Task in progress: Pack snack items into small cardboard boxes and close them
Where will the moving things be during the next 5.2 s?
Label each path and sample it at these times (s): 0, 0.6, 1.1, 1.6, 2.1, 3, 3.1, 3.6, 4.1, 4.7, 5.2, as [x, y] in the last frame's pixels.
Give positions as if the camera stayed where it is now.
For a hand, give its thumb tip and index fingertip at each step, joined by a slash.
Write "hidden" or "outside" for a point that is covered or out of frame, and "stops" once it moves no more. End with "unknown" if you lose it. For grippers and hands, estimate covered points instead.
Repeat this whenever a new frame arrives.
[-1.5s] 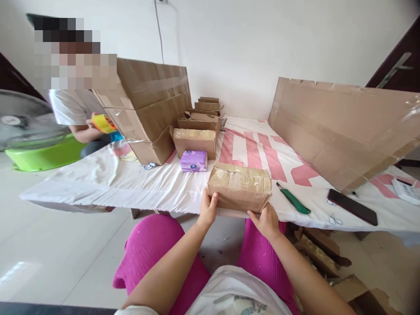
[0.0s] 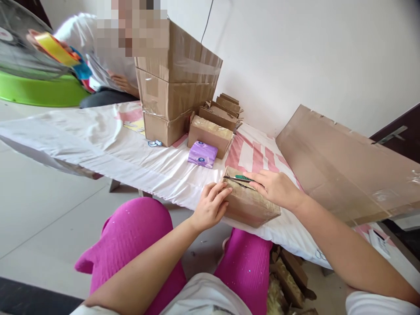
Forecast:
green utility knife: [241, 179] [252, 187] [280, 193] [292, 199] [284, 222] [286, 228] stops
left hand: [225, 202]/[233, 190] [225, 202]/[233, 190] [225, 201]/[232, 190] [225, 202]/[232, 190] [225, 200]/[223, 181] [221, 198]/[224, 188] [221, 198]/[227, 188] [221, 195]/[225, 194] stops
right hand: [251, 183]/[243, 175] [259, 190]/[252, 181] [283, 194]/[275, 188] [295, 202]/[286, 195] [284, 220]/[283, 213] [279, 219]/[285, 217] [280, 220]/[286, 217] [280, 219]/[284, 214] [276, 220]/[286, 213] [273, 220]/[280, 215] [272, 224]/[277, 217]

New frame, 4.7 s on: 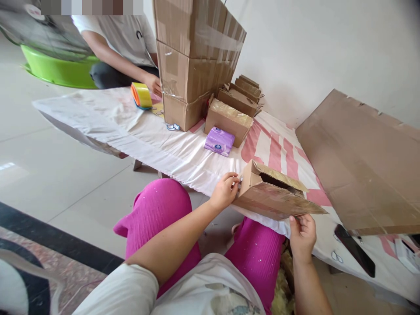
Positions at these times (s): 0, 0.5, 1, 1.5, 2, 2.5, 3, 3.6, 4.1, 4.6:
small white paper slip: [239, 179] [238, 182] [238, 180] [238, 179] [235, 180] [259, 217] [263, 228] [343, 261] [336, 261] [340, 260]
left hand: [236, 183]/[240, 182] [238, 183]/[241, 182] [241, 181]/[236, 174] [239, 182]/[237, 176] [238, 180]/[232, 178] [256, 220]/[255, 218] [261, 228]/[262, 218] [261, 232]/[262, 226] stops
right hand: [290, 216]/[298, 212] [288, 219]/[294, 213] [287, 220]/[293, 213] [286, 220]/[293, 213] [287, 229]/[291, 223] [255, 232]/[259, 223] [268, 233]/[267, 234] [349, 256]/[349, 266] [341, 259]/[337, 257] [341, 255]/[342, 261]

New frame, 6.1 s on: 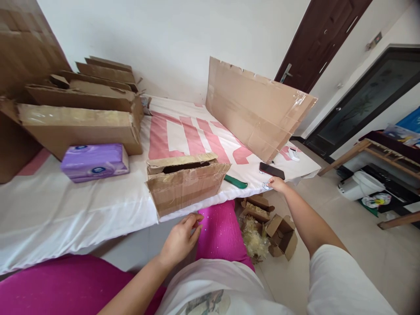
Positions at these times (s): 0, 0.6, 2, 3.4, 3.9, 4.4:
small blue and white paper labels: [266, 185] [265, 184] [211, 215] [195, 218] [187, 221] [166, 227]
left hand: [199, 225]/[202, 222] [199, 226]/[204, 223] [213, 228]/[207, 223] [199, 218]/[192, 218] [196, 223]/[189, 220] [175, 225]/[164, 224]
right hand: [265, 181]/[266, 180] [263, 185]/[264, 183] [213, 213]/[216, 209] [197, 218]/[202, 215] [191, 227]/[196, 220] [173, 231]/[183, 222]

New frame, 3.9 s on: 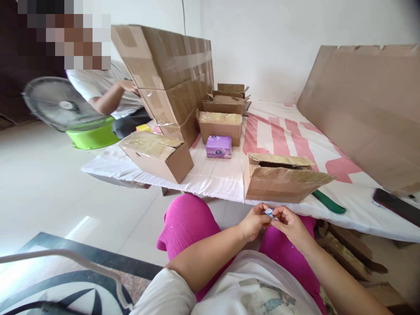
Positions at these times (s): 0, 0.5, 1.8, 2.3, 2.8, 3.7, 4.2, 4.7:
taped cardboard box with worn flaps: [282, 179] [282, 179] [282, 179] [282, 179] [282, 179] [280, 176] [276, 172] [277, 176]
small blue and white paper labels: [270, 214] [254, 210] hidden hidden hidden hidden hidden hidden
left hand: [276, 220]/[268, 213] [261, 212]/[250, 206] [142, 152]/[138, 151] unknown
right hand: [270, 221]/[273, 217] [257, 215]/[263, 212] [258, 209]/[259, 212] unknown

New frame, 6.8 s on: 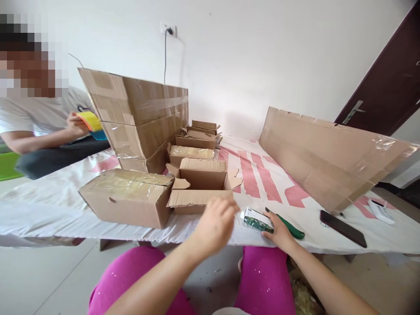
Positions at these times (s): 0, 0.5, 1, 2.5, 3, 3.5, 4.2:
taped cardboard box with worn flaps: [200, 187] [200, 187] [200, 187] [205, 168] [213, 170] stops
green and white snack pack: [258, 220] [258, 218] [258, 187] [246, 204] [251, 206] [215, 198] [185, 193]
left hand: [228, 218]/[238, 210] [249, 231]/[245, 209] [256, 193]/[251, 177] [204, 183]/[194, 178] [247, 211]/[247, 196] [213, 203]/[220, 193] [213, 191]/[218, 185]
right hand: [263, 232]/[262, 215] [271, 227]/[272, 214] [262, 190]/[265, 184] [252, 208]/[254, 198] [251, 210]/[252, 198] [250, 212]/[249, 208] [252, 210]/[250, 209]

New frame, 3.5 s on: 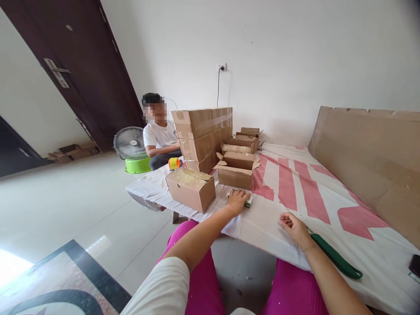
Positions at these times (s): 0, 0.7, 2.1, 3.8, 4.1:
green utility knife: [335, 255] [335, 255] [335, 255] [335, 255] [315, 236]
green and white snack pack: [245, 199] [222, 190] [220, 178] [217, 176] [217, 176]
tape-sealed cardboard box: [191, 189] [191, 189] [191, 189] [273, 213] [271, 211]
left hand: [243, 203]/[250, 195] [244, 193]/[250, 189] [232, 189]/[229, 179] [243, 213]/[241, 196] [242, 213]/[243, 201]
right hand: [279, 221]/[280, 217] [282, 219]/[281, 218] [281, 220]/[279, 220] [291, 219]/[287, 217] [310, 235]/[310, 228]

